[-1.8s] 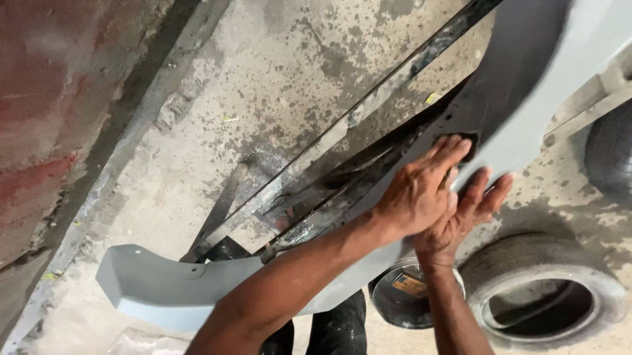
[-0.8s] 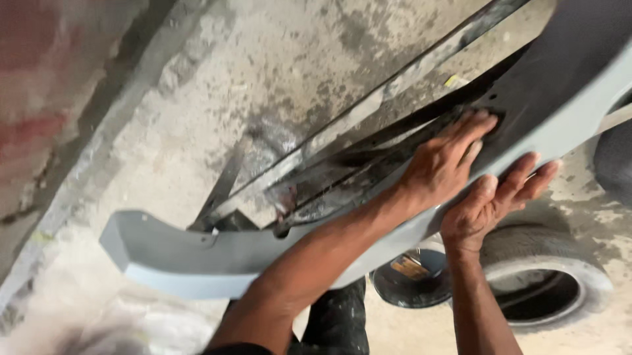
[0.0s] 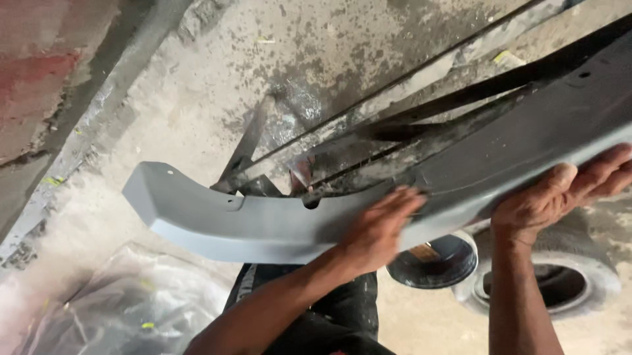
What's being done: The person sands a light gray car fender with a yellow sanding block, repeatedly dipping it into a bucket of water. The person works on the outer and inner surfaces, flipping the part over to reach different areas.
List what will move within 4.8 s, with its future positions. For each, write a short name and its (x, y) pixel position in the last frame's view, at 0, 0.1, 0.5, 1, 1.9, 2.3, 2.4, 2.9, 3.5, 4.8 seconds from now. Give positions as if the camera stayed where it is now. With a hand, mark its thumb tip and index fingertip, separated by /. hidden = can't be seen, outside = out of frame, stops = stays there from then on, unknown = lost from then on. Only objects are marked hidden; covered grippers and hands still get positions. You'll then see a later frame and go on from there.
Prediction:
yellow and black sanding block: (413, 197) (430, 190) (384, 169) (408, 198) (420, 183) (437, 168) (442, 159) (402, 181) (389, 182) (320, 212)
left hand: (403, 220)/(420, 194) (406, 216)/(424, 193) (377, 193)/(385, 177) (413, 198)/(410, 193) (420, 178)/(417, 178) (432, 160)/(433, 159) (431, 159)/(430, 159) (398, 184)/(400, 182) (384, 186)/(390, 182) (321, 230)/(335, 217)
right hand: (563, 174)/(617, 159) (562, 172)/(617, 154) (568, 174)/(610, 151) (560, 173)/(604, 156) (560, 175)/(607, 157) (566, 173)/(610, 150) (569, 171)/(610, 146) (568, 174)/(600, 150) (565, 177)/(599, 152) unknown

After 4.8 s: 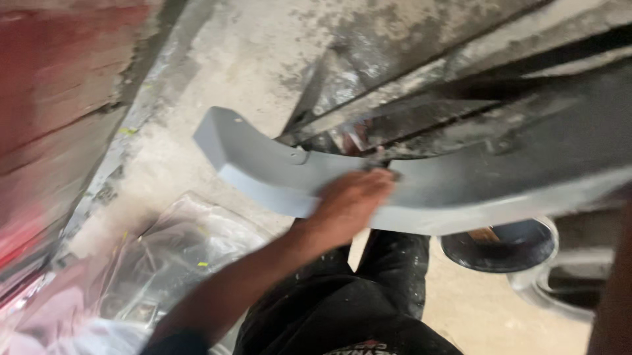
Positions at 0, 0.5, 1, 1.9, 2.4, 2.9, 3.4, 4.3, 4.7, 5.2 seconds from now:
light gray car fender: hidden hidden (615, 133) (619, 132) (626, 132) (629, 120) outside outside outside outside
yellow and black sanding block: (385, 176) (342, 175) (360, 169) (393, 192) (427, 187) (480, 166) (405, 181) (557, 137) outside outside
left hand: (386, 194)/(402, 183) (347, 193)/(359, 183) (356, 185)/(379, 179) (379, 214)/(395, 199) (409, 207)/(446, 190) (442, 203)/(466, 178) (402, 188)/(421, 175) (522, 166)/(567, 145) (629, 80)/outside outside

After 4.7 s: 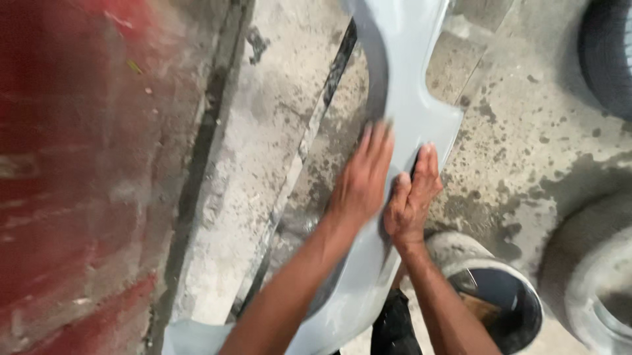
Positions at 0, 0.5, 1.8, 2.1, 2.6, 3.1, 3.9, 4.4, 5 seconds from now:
light gray car fender: (407, 143) (405, 139) (405, 146) (403, 142) (401, 136) (401, 135) (400, 131) (401, 128) (407, 132)
yellow and black sanding block: (380, 128) (380, 115) hidden hidden hidden hidden hidden (357, 27) (353, 155)
left hand: (373, 171)/(380, 144) (379, 161)/(385, 131) (399, 68)/(411, 39) (400, 71)/(419, 42) (383, 48)/(388, 40) (390, 34)/(393, 28) (402, 44)/(407, 27) (363, 81)/(374, 47) (390, 153)/(401, 127)
right hand: (405, 176)/(426, 149) (404, 177)/(424, 150) (408, 180)/(430, 155) (403, 182)/(424, 156) (399, 178)/(420, 154) (398, 179)/(418, 154) (388, 177)/(412, 152) (391, 178)/(413, 153) (400, 175)/(413, 152)

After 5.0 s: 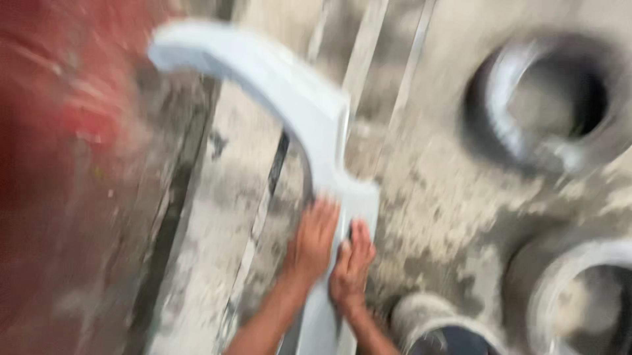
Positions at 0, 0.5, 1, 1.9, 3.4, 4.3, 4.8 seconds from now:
light gray car fender: (346, 207) (338, 207) (338, 221) (332, 226) (332, 226) (341, 233) (332, 228)
yellow and black sanding block: (303, 232) (313, 309) (355, 337) outside outside outside (332, 264)
left hand: (331, 228)/(335, 204) (321, 313)/(320, 298) (294, 306)/(291, 285) (335, 309)/(321, 270) (325, 242)/(325, 211) (338, 210)/(302, 176) (334, 215)/(288, 171)
right hand: (346, 245)/(354, 223) (349, 230)/(359, 210) (321, 293)/(341, 262) outside outside outside (318, 269)/(343, 246)

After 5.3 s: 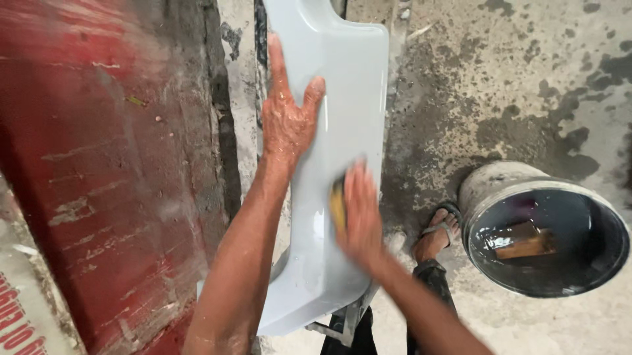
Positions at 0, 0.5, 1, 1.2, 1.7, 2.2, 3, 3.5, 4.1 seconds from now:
light gray car fender: (341, 99) (339, 90) (325, 90) (321, 84) (328, 85) (329, 86) (339, 92) (338, 95) (353, 116)
yellow and black sanding block: (344, 197) (361, 143) (353, 80) (343, 104) (345, 129) (367, 61) (350, 202) (368, 107) (365, 193)
left hand: (320, 83)/(271, 45) (322, 83)/(273, 41) (309, 81)/(278, 47) (309, 79)/(277, 43) (310, 83)/(283, 50) (310, 81)/(276, 45) (328, 84)/(275, 42) (333, 82)/(274, 38) (346, 84)/(318, 61)
right hand: (342, 202)/(356, 172) (345, 134)/(367, 100) (343, 99)/(348, 62) (352, 106)/(348, 64) (345, 125)/(347, 82) (351, 89)/(370, 54) (346, 205)/(362, 174) (356, 130)/(381, 103) (363, 215)/(376, 188)

